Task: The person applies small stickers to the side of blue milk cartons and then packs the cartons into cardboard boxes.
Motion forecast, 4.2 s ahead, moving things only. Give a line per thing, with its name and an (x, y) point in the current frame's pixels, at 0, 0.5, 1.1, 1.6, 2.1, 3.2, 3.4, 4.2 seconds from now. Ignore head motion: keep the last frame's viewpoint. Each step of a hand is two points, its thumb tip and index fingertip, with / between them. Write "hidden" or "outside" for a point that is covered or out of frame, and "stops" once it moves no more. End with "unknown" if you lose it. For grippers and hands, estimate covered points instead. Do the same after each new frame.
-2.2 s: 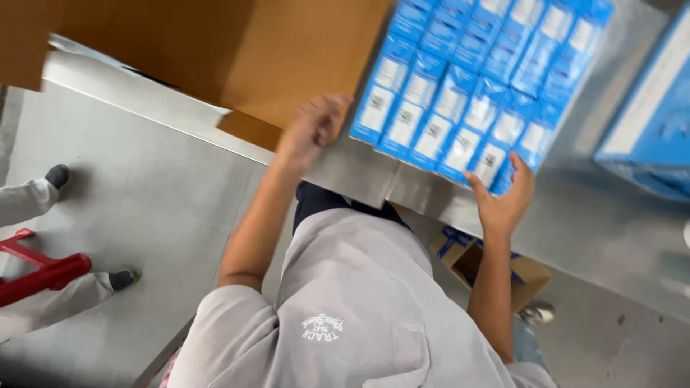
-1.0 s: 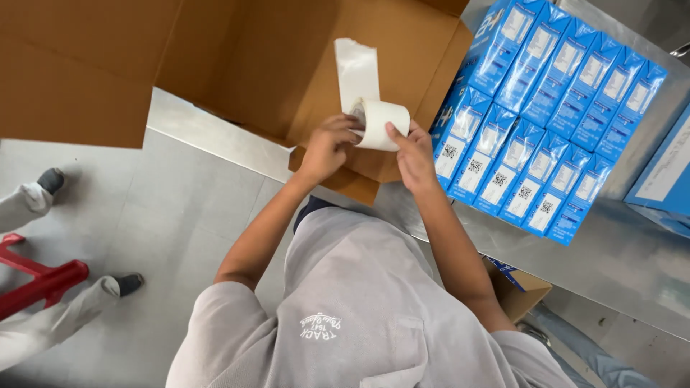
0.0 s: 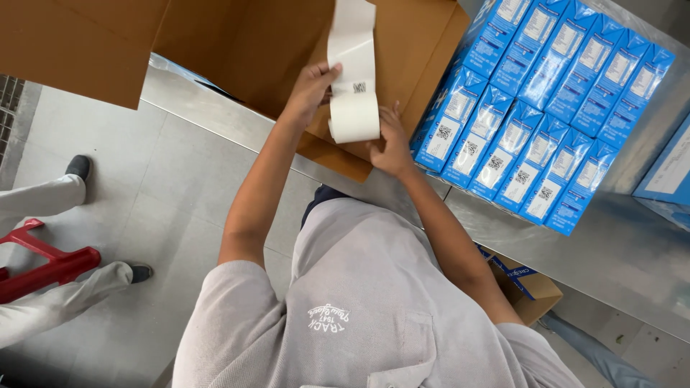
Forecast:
white roll of QR stickers: (355, 117) (347, 107) (328, 98) (331, 101) (326, 107) (347, 92) stops
white QR code sticker: hidden hidden hidden hidden hidden (556, 199) (570, 210) (572, 199)
left hand: (343, 68)/(351, 75) (316, 33)/(328, 45) (330, 73)/(331, 73) (314, 73)/(319, 62) (314, 78)/(320, 66) (497, 201)/(495, 202) (510, 216)/(508, 216) (515, 217)/(515, 219)
right hand: (372, 140)/(361, 120) (369, 120)/(371, 105) (327, 78)/(332, 55) (323, 67)/(324, 57) (326, 73)/(329, 64) (525, 191)/(514, 187) (540, 196)/(539, 193) (533, 183)/(583, 179)

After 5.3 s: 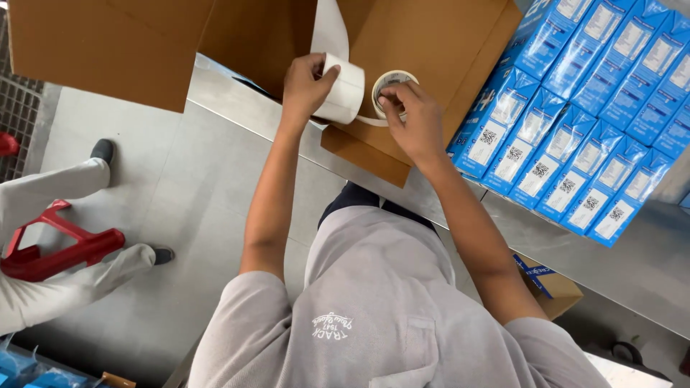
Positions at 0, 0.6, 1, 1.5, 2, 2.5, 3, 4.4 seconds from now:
white roll of QR stickers: (394, 95) (375, 92) (380, 101) (378, 103) (374, 106) (356, 110) (373, 105) (384, 106)
white QR code sticker: hidden hidden hidden hidden (355, 89) (352, 91) (415, 50) (527, 59)
left hand: (337, 69)/(330, 69) (328, 70)/(334, 50) (340, 82)/(347, 80) (354, 72)/(342, 53) (348, 85)/(346, 80) (345, 100)/(346, 87) (330, 78)/(321, 54) (522, 67)/(510, 77)
right hand: (380, 100)/(385, 93) (329, 131)/(324, 122) outside (388, 64)/(380, 65) (381, 58)/(388, 53) (351, 96)/(352, 84) (444, 63)/(438, 67) (545, 50)/(552, 53)

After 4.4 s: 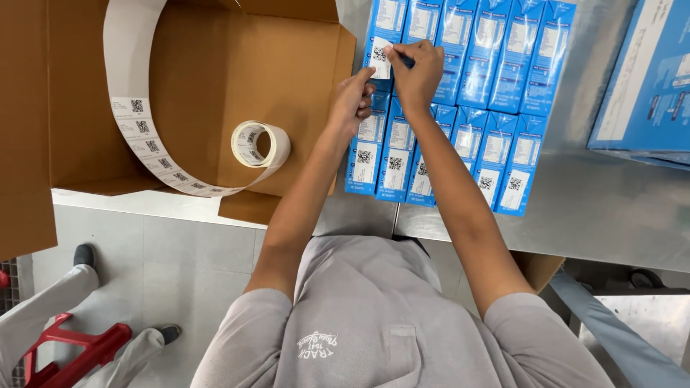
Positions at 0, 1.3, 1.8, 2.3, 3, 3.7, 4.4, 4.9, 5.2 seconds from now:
white roll of QR stickers: (260, 145) (292, 120) (256, 147) (252, 150) (261, 138) (261, 138) (261, 138) (277, 127) (291, 121)
white QR code sticker: hidden hidden (178, 138) (161, 145) (295, 109) (417, 65) (420, 64) (417, 50) (420, 56)
left hand: (373, 70)/(367, 81) (185, 90)/(169, 80) (177, 132)/(170, 119) (158, 144)/(151, 135) (296, 113)/(307, 115) (408, 90)/(407, 88) (399, 101)/(407, 103) (168, 147)/(163, 143) (173, 117)/(155, 99)
right hand: (384, 49)/(393, 49) (354, 71)/(379, 49) (174, 128)/(169, 120) (170, 135)/(163, 127) (311, 125)/(309, 129) (424, 56)/(429, 57) (417, 50)/(448, 44) (408, 73)/(437, 49) (416, 75)/(430, 46)

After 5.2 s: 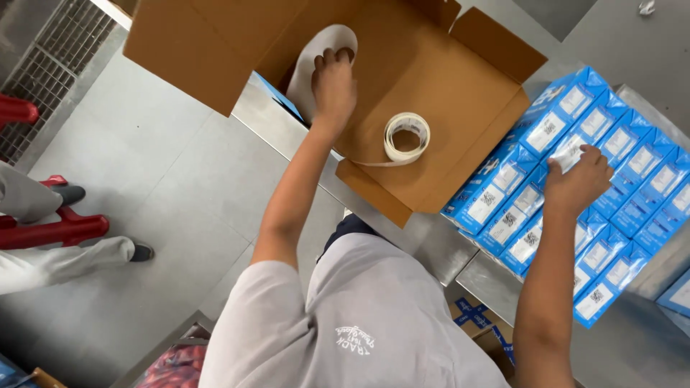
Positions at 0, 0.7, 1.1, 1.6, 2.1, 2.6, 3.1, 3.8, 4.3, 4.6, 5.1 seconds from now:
white roll of QR stickers: (406, 137) (418, 143) (414, 140) (377, 142) (376, 140) (413, 138) (413, 138) (413, 138) (413, 138) (413, 138) (421, 138)
white QR code sticker: hidden (361, 117) (359, 120) (360, 113) (360, 113) (507, 119) (526, 174) (591, 165) (587, 167) (614, 179) (603, 170)
left hand: (346, 78)/(346, 57) (357, 111)/(360, 104) (351, 117)/(360, 106) (353, 108)/(355, 102) (351, 109)/(356, 102) (418, 124)/(420, 121) (519, 182)/(514, 185) (578, 182)/(568, 179) (569, 186)/(564, 193) (506, 193)/(513, 198) (353, 103)/(356, 75)
right hand: (551, 166)/(581, 151) (367, 112)/(365, 103) (365, 114)/(366, 107) (363, 109)/(365, 103) (366, 107)/(370, 105) (507, 120)/(505, 123) (530, 192)/(522, 189) (600, 161)/(605, 165) (584, 162)/(626, 165) (591, 188)/(637, 186) (442, 148)/(457, 138)

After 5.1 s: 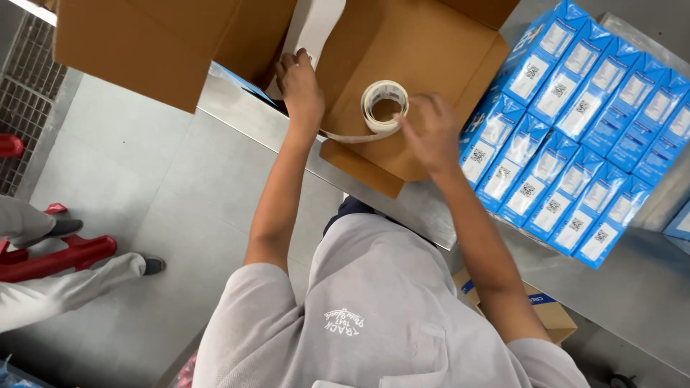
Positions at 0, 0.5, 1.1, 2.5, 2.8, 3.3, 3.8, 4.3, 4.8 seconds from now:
white roll of QR stickers: (385, 106) (367, 98) (360, 92) (402, 93) (402, 93) (402, 93) (402, 93) (384, 96) (374, 98)
white QR code sticker: hidden (317, 88) (315, 89) (565, 132) (603, 116) (590, 118) (623, 113) (616, 118) (616, 118)
left hand: (305, 82)/(302, 51) (315, 82)/(298, 68) (313, 96)/(313, 85) (563, 149)/(557, 150) (594, 135)/(575, 136) (578, 136)/(567, 137) (447, 135)/(448, 130) (329, 83)/(322, 68) (350, 101)/(351, 88)
right hand: (399, 114)/(413, 100) (320, 90)/(321, 80) (321, 95)/(320, 82) (587, 131)/(582, 130) (619, 110)/(621, 113) (600, 100)/(625, 117) (588, 126)/(627, 128) (447, 110)/(460, 109) (353, 98)/(355, 85)

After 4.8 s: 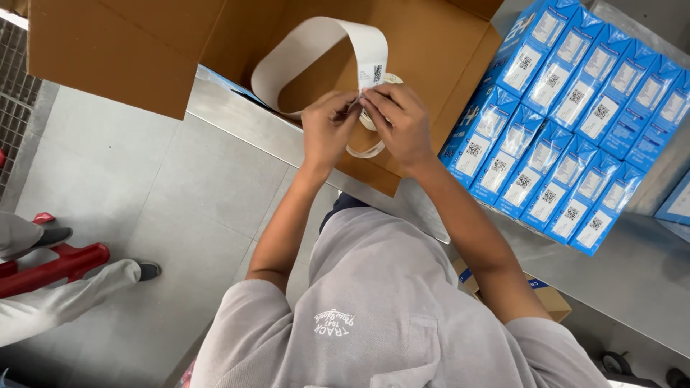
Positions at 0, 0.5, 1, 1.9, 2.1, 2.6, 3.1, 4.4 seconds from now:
white roll of QR stickers: (379, 99) (375, 96) (376, 88) (376, 88) (376, 88) (376, 88) (376, 88) (416, 103)
white QR code sticker: (364, 97) (370, 104) (528, 101) (674, 118) (660, 113) (655, 113) (676, 126) (676, 126)
left hand: (359, 104)/(359, 91) (357, 112)/(363, 98) (428, 100)/(424, 100) (628, 134)/(614, 134) (622, 124)/(606, 129) (603, 143)/(606, 150) (459, 141)/(458, 141) (392, 93)/(387, 70)
right hand: (363, 102)/(366, 89) (377, 102)/(378, 95) (511, 93)/(514, 96) (652, 110)/(655, 111) (645, 104)/(649, 106) (621, 110)/(666, 108) (590, 121)/(623, 106) (403, 128)/(399, 101)

